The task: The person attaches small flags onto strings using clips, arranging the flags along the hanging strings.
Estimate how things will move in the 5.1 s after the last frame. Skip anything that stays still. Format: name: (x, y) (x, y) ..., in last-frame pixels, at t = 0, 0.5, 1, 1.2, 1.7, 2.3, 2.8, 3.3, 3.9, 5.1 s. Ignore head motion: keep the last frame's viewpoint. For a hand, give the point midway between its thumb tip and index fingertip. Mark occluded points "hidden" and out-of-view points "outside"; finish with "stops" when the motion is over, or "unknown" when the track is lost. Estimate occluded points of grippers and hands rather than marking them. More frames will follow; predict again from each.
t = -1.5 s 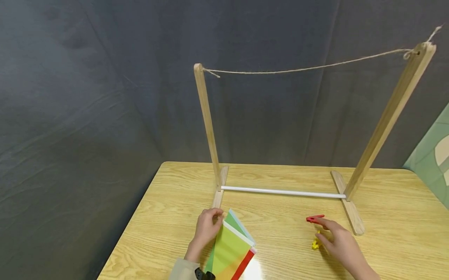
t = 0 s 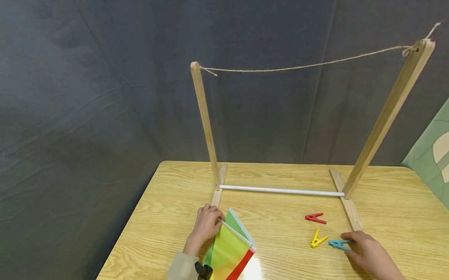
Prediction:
yellow triangular flag: (229, 252) (234, 251) (246, 248) (247, 247) (251, 242) (261, 232) (266, 221) (276, 211) (285, 201) (312, 164)
blue clothespin: (338, 245) (340, 242) (339, 235) (338, 232) (338, 231) (344, 224) (346, 214) (350, 205) (361, 193) (393, 161)
left hand: (229, 221) (229, 223) (231, 225) (231, 223) (234, 216) (242, 207) (245, 197) (254, 186) (261, 175) (285, 138)
right hand: (348, 246) (350, 245) (349, 238) (348, 235) (348, 233) (353, 225) (354, 217) (358, 208) (372, 196) (409, 163)

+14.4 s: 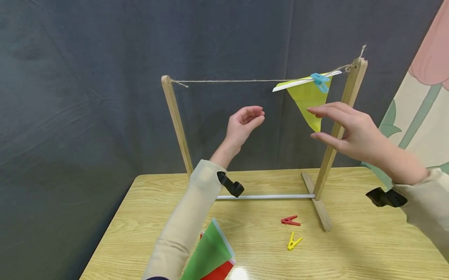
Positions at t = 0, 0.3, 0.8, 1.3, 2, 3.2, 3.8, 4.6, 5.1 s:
left hand: (268, 114) (266, 121) (262, 126) (258, 133) (246, 148) (220, 189) (217, 203) (220, 215) (219, 220)
right hand: (317, 124) (314, 131) (309, 140) (307, 148) (302, 165) (296, 209) (294, 221) (299, 228) (301, 232)

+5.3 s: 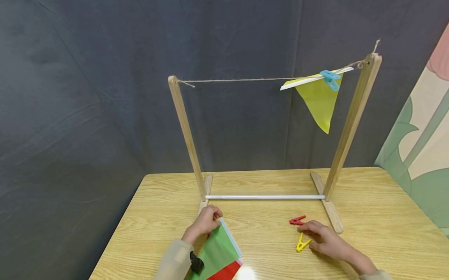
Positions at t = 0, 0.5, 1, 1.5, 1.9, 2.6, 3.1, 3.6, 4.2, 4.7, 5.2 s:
green triangular flag: (217, 251) (216, 252) (217, 254) (237, 247) (236, 240) (238, 225) (241, 217) (246, 204) (251, 189) (256, 178) (262, 164)
yellow clothespin: (302, 243) (302, 244) (299, 242) (299, 234) (299, 223) (299, 206) (300, 192) (299, 178) (296, 166) (299, 155) (303, 142)
left hand: (226, 221) (226, 223) (228, 225) (228, 221) (228, 213) (228, 200) (228, 192) (232, 180) (237, 165) (239, 155) (242, 142)
right hand: (309, 237) (308, 240) (307, 242) (309, 235) (309, 225) (310, 207) (311, 194) (310, 181) (308, 169) (311, 156) (317, 143)

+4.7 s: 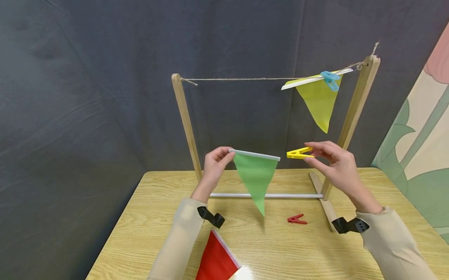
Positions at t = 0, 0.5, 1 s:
green triangular flag: (257, 176) (262, 162) (264, 150)
yellow clothespin: (299, 153) (302, 141) (303, 129)
left hand: (239, 153) (243, 141) (242, 129)
right hand: (310, 155) (316, 142) (317, 130)

